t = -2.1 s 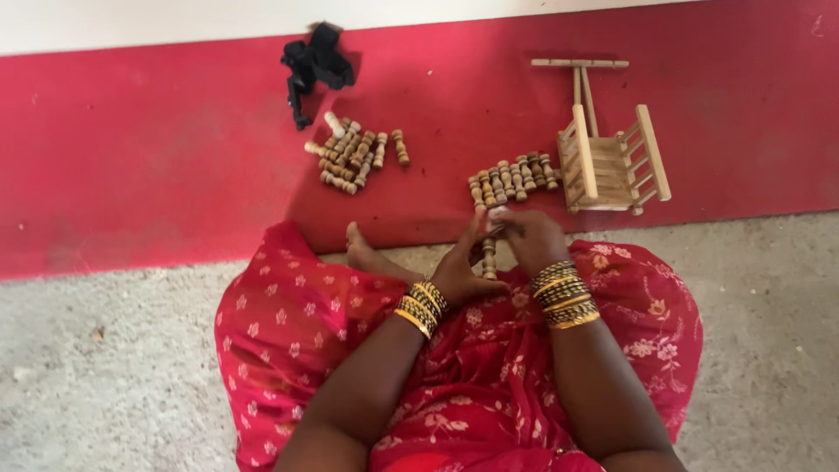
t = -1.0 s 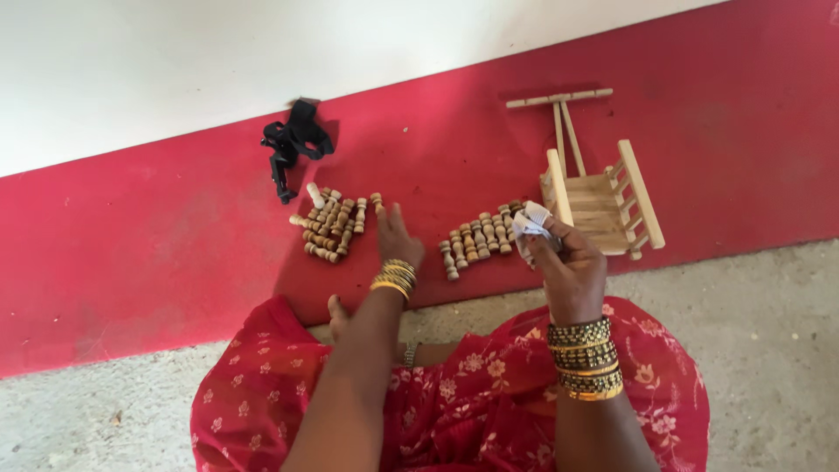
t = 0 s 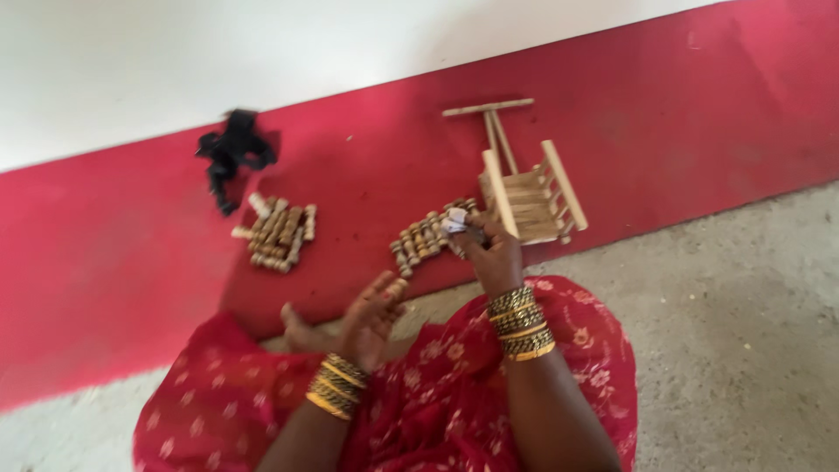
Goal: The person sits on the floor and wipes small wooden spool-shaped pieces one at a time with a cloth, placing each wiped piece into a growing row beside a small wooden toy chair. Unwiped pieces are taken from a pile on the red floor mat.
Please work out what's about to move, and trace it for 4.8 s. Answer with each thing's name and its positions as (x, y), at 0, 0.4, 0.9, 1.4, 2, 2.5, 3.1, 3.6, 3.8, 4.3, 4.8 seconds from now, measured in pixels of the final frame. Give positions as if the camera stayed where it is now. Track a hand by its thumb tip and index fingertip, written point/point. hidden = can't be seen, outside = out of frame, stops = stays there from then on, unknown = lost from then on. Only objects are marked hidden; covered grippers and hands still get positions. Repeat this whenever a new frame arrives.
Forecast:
small white cloth: (456, 222) (434, 249) (440, 241) (456, 241) (450, 240) (441, 241) (434, 274) (439, 254) (444, 256) (443, 282) (457, 274)
turned wooden spool: (395, 288) (397, 290) (406, 288) (413, 289) (411, 294) (407, 293) (391, 303) (411, 314) (425, 312) (411, 297) (404, 295)
left hand: (385, 295)/(392, 273) (413, 262)/(421, 248) (424, 247)/(441, 246) (426, 253)/(439, 251) (428, 258)/(444, 251) (426, 254)/(443, 251) (410, 259)/(432, 250) (452, 284)/(446, 245) (459, 288)/(447, 245) (460, 284)/(439, 249) (447, 287)/(413, 251)
right hand: (456, 235)/(461, 217) (440, 254)/(442, 236) (448, 250)/(447, 235) (449, 250)/(458, 234) (446, 249)/(454, 232) (444, 255)/(451, 239) (430, 282)/(434, 268) (448, 265)/(443, 250) (451, 263)/(445, 258) (458, 289)/(445, 279) (469, 279)/(459, 272)

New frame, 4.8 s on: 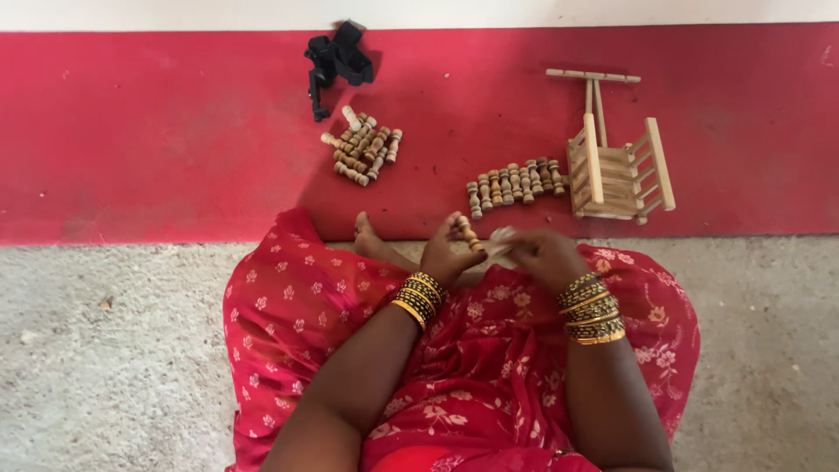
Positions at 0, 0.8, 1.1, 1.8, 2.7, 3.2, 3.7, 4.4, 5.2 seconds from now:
small white cloth: (501, 243) (512, 219) (509, 234) (517, 236) (494, 207) (499, 206) (478, 229) (488, 223) (491, 226)
turned wooden spool: (469, 235) (465, 203) stops
turned wooden spool: (393, 146) (393, 146) (394, 150) hidden (470, 235) (469, 244) (475, 231) hidden hidden
left hand: (484, 255)/(459, 213) (415, 212)/(414, 178) (392, 187)/(394, 156) (434, 221)/(433, 196) (491, 229)/(498, 199) (445, 182)/(496, 188) (441, 188)/(493, 199) (453, 194)/(495, 201) (471, 201)/(493, 199)
right hand: (512, 250)/(503, 242) (510, 233)/(511, 222) (510, 248)/(511, 237) (524, 247)/(522, 235) (498, 216)/(501, 194) (492, 220)/(494, 210) (481, 238)/(480, 222) (490, 231)/(483, 237) (490, 235)/(491, 244)

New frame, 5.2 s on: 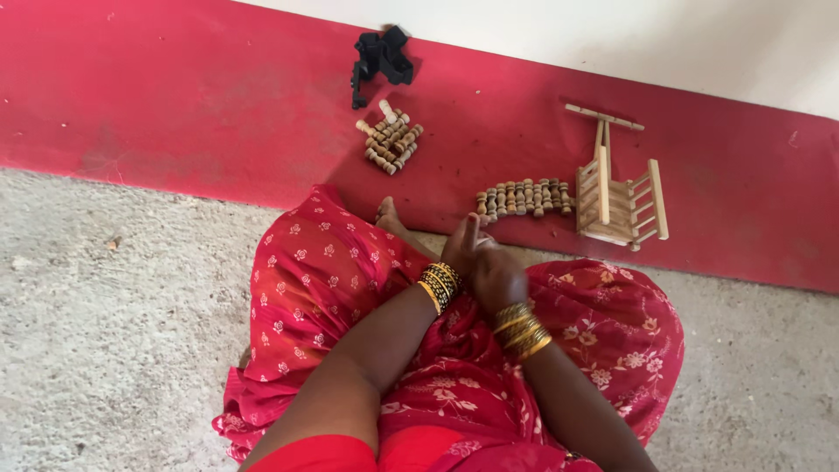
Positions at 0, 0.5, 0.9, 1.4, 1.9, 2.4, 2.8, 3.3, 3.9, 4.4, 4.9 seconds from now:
small white cloth: (485, 243) (516, 235) (486, 237) (476, 248) (538, 236) (529, 239) (528, 240) (529, 238) (527, 237) (529, 245) (520, 239)
turned wooden spool: hidden (475, 228) (478, 226) (473, 237) (464, 223) (473, 211) (472, 209) stops
left hand: (471, 215)/(488, 219) (483, 227)/(489, 228) (472, 221)/(485, 236) (461, 226)/(479, 230) (458, 208)/(448, 200) (441, 239)/(454, 203) (452, 262)/(453, 216) (458, 260)/(451, 213) (390, 194)/(372, 155) (411, 184)/(410, 182) (430, 185)/(421, 181)
right hand: (483, 251)/(482, 260) (515, 232)/(516, 228) (482, 252)/(477, 249) (476, 259)/(478, 253) (537, 233)/(539, 231) (531, 238)/(530, 234) (529, 239)/(528, 233) (531, 237)/(530, 231) (527, 238)/(527, 233) (530, 244)/(531, 239) (521, 238)/(522, 235)

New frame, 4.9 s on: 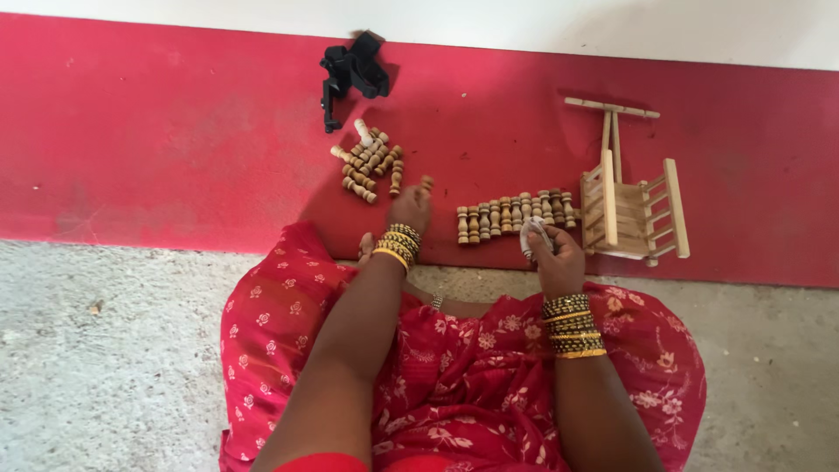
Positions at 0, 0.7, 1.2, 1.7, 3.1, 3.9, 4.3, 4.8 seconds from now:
small white cloth: (532, 235) (478, 239) (481, 240) (515, 237) (503, 237) (514, 238) (508, 248) (508, 251)
turned wooden spool: (425, 189) (465, 260) (474, 262) (483, 265) (472, 265) (483, 257) (448, 228) (454, 224)
left hand: (433, 184)/(423, 179) (452, 211)/(489, 233) (454, 207)/(493, 217) (466, 218)/(497, 227) (456, 214)/(493, 236) (488, 260)/(496, 238) (463, 223)/(461, 202) (443, 223)/(433, 189)
right hand: (533, 234)/(534, 230) (477, 256)/(479, 244) (484, 253)/(484, 248) (505, 243)/(506, 244) (491, 251)/(491, 250) (516, 240)/(515, 236) (506, 248)/(508, 244) (507, 251)/(507, 248)

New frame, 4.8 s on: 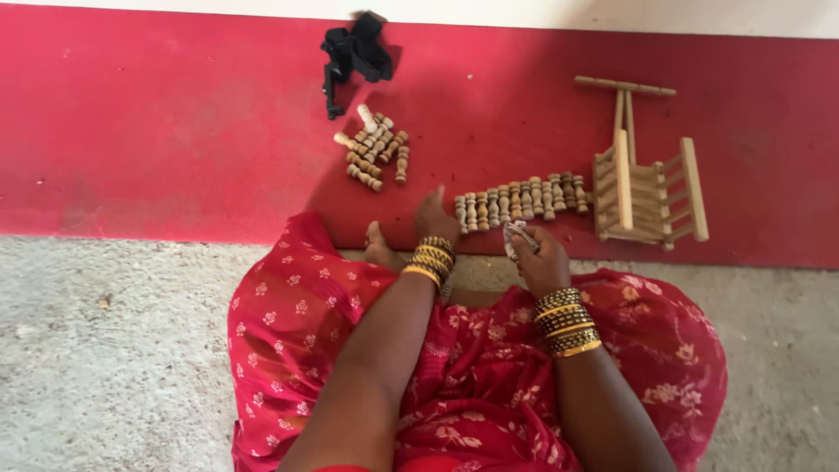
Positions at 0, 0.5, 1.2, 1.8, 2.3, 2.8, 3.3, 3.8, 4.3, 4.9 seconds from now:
small white cloth: (516, 237) (518, 239) (524, 211) (521, 213) (538, 208) (538, 212) (542, 218) (539, 222) (537, 222) (545, 232)
turned wooden spool: (401, 164) (412, 176) (499, 241) (495, 240) (508, 239) (507, 250) (440, 208) (452, 218) (450, 211) (450, 211)
left hand: (449, 211)/(439, 176) (420, 194)/(413, 178) (488, 223)/(502, 223) (495, 227)/(510, 224) (499, 228)/(512, 222) (501, 241)/(503, 207) (445, 194)/(434, 190) (457, 242)/(447, 201) (451, 206)/(435, 185) (408, 177)/(364, 144)
right hand: (515, 237)/(515, 235) (516, 240)/(515, 238) (510, 221)/(505, 224) (510, 221)/(508, 224) (528, 216)/(527, 212) (529, 219)/(532, 217) (539, 217)/(541, 214) (538, 221)/(537, 220) (537, 222)/(537, 219) (546, 232)/(544, 229)

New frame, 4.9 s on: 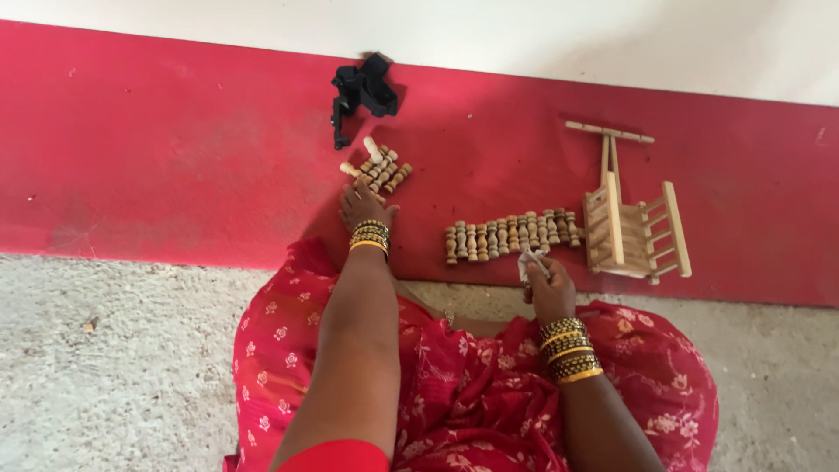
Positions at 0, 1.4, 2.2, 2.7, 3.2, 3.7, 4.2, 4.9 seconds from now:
small white cloth: (531, 264) (489, 247) (486, 254) (490, 256) (485, 268) (492, 266) (506, 254) (517, 263)
turned wooden spool: (363, 203) (479, 255) (476, 276) (490, 285) (489, 268) (493, 258) (492, 266) (432, 241)
left hand: (398, 206)/(356, 173) (472, 259)/(479, 235) (489, 296)/(486, 233) (493, 299)/(479, 222) (497, 293)/(479, 221) (503, 289)/(491, 225) (482, 249)/(491, 238) (446, 245)/(418, 206)
right hand: (532, 264)/(530, 261) (487, 257)/(487, 240) (493, 264)/(492, 248) (496, 266)/(495, 256) (496, 278)/(491, 265) (506, 271)/(499, 262) (499, 258)/(504, 249) (512, 261)/(520, 251)

